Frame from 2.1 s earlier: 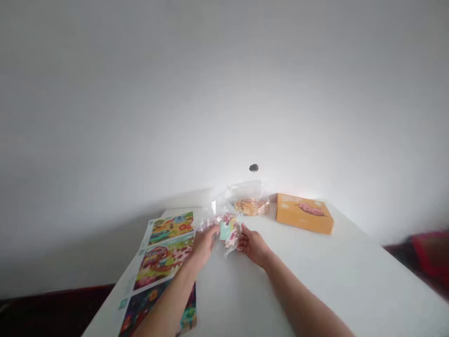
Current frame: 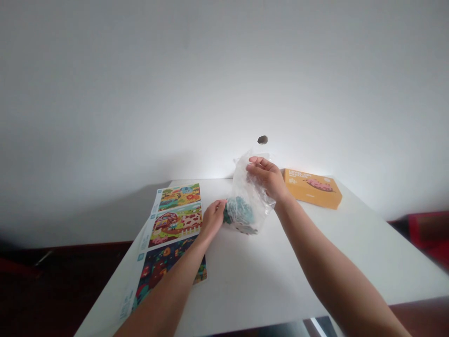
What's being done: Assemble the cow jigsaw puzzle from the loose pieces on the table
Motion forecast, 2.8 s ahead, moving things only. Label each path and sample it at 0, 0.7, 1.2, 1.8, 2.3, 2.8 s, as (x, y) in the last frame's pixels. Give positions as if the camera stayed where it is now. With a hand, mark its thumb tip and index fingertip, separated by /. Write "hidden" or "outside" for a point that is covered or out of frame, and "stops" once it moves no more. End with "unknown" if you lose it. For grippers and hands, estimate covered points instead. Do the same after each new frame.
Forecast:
clear plastic bag: (249, 197) (281, 176) (302, 186) (305, 188) stops
pile of jigsaw pieces: (241, 214) (236, 227) (236, 227) (243, 232) (242, 234) (242, 237)
left hand: (225, 203)/(228, 204) (229, 207)/(231, 202) (228, 207)/(230, 200) (247, 215)/(244, 201) (248, 219)/(231, 190) (246, 220)/(237, 193)
right hand: (247, 166)/(251, 161) (306, 156)/(311, 152) (322, 184)/(330, 177) (242, 197)/(245, 203) (240, 197)/(241, 197) (242, 196)/(241, 198)

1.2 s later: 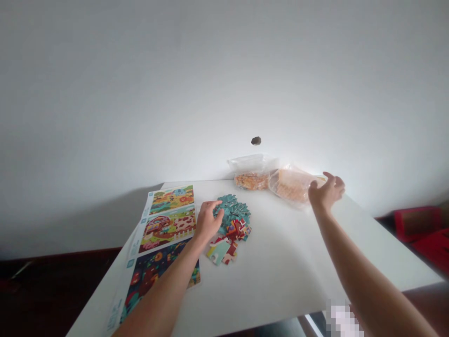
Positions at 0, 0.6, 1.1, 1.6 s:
pile of jigsaw pieces: (230, 228) (238, 233) (236, 236) (236, 239)
left hand: (222, 209)/(224, 202) (242, 217)/(238, 202) (243, 220)/(225, 192) (240, 222)/(231, 194)
right hand: (313, 184)/(321, 177) (236, 198)/(240, 204) (234, 199)/(235, 199) (236, 197)/(236, 199)

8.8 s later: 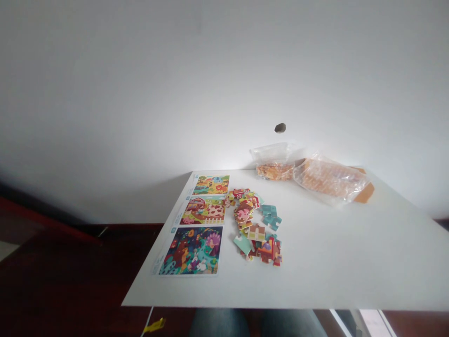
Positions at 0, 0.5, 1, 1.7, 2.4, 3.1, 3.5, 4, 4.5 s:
pile of jigsaw pieces: (253, 224) (253, 224) (253, 228) (255, 227) (255, 228) (259, 225) stops
teal-backed jigsaw piece: (271, 217) (271, 217) (272, 210) (280, 216) hidden hidden hidden hidden hidden

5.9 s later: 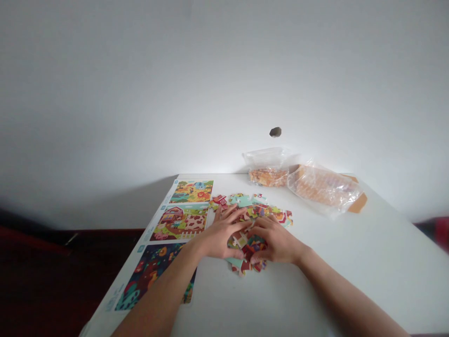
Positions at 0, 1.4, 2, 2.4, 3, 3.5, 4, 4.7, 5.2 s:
pile of jigsaw pieces: (249, 229) (248, 220) (249, 221) (249, 217) (247, 208) stops
left hand: (241, 260)/(254, 223) (238, 241)/(237, 239) (244, 245)/(249, 229) (239, 230)/(247, 220) (242, 231)/(239, 202) (229, 226)/(212, 201) (243, 227)/(233, 202) (229, 229)/(228, 219) (241, 228)/(242, 210)
right hand: (249, 266)/(247, 241) (261, 222)/(255, 215) (266, 226)/(254, 219) (257, 215)/(255, 206) (247, 228)/(249, 203) (259, 231)/(266, 200) (265, 214)/(262, 199) (273, 224)/(276, 196) (266, 213)/(264, 198)

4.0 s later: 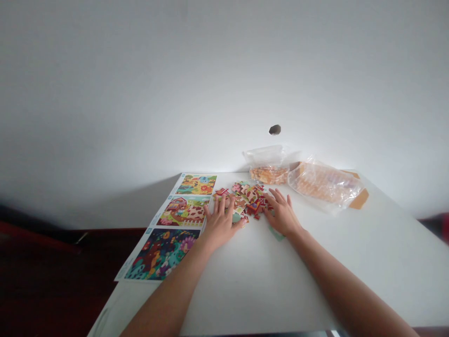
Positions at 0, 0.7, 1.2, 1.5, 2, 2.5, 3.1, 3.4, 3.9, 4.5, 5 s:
cow-spotted jigsaw piece: hidden hidden hidden hidden hidden hidden (243, 230) (244, 239) (244, 239) (244, 239) (243, 243)
left hand: (244, 220)/(234, 196) (230, 222)/(229, 212) (241, 220)/(243, 204) (246, 224)/(250, 210) (242, 210)/(239, 198) (236, 209)/(225, 192) (236, 228)/(235, 198) (240, 234)/(242, 220) (233, 218)/(235, 205) (231, 212)/(238, 205) (243, 241)/(246, 223)
right hand: (265, 208)/(262, 193) (273, 218)/(276, 191) (266, 206)/(264, 193) (258, 209)/(256, 198) (261, 199)/(266, 190) (261, 200)/(266, 191) (245, 243)/(242, 223) (263, 221)/(260, 212) (252, 221)/(249, 219) (265, 197)/(268, 193) (262, 201)/(266, 191)

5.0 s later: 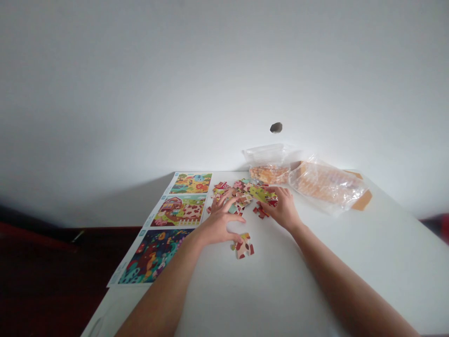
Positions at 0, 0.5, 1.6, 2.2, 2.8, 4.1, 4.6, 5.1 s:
cow-spotted jigsaw piece: (243, 246) (235, 257) stops
light green jigsaw piece: (258, 194) (245, 234) (245, 234) (245, 234) (245, 234) hidden hidden hidden
brown and cream jigsaw piece: hidden hidden hidden (249, 205) (238, 250) stops
dark red and green jigsaw piece: hidden hidden hidden hidden hidden (243, 205) (246, 207) (245, 232)
left hand: (242, 243)/(245, 224) (238, 218)/(239, 209) (237, 212)/(240, 204) (230, 206)/(236, 204) (233, 210)/(237, 204) (232, 210)/(237, 192) (234, 211)/(236, 201) (232, 205)/(232, 200)
right hand: (262, 202)/(266, 191) (248, 216)/(244, 204) (249, 212)/(247, 201) (247, 213)/(254, 201) (244, 219)/(245, 209) (249, 212)/(245, 205) (254, 210)/(252, 203) (250, 225)/(243, 227)

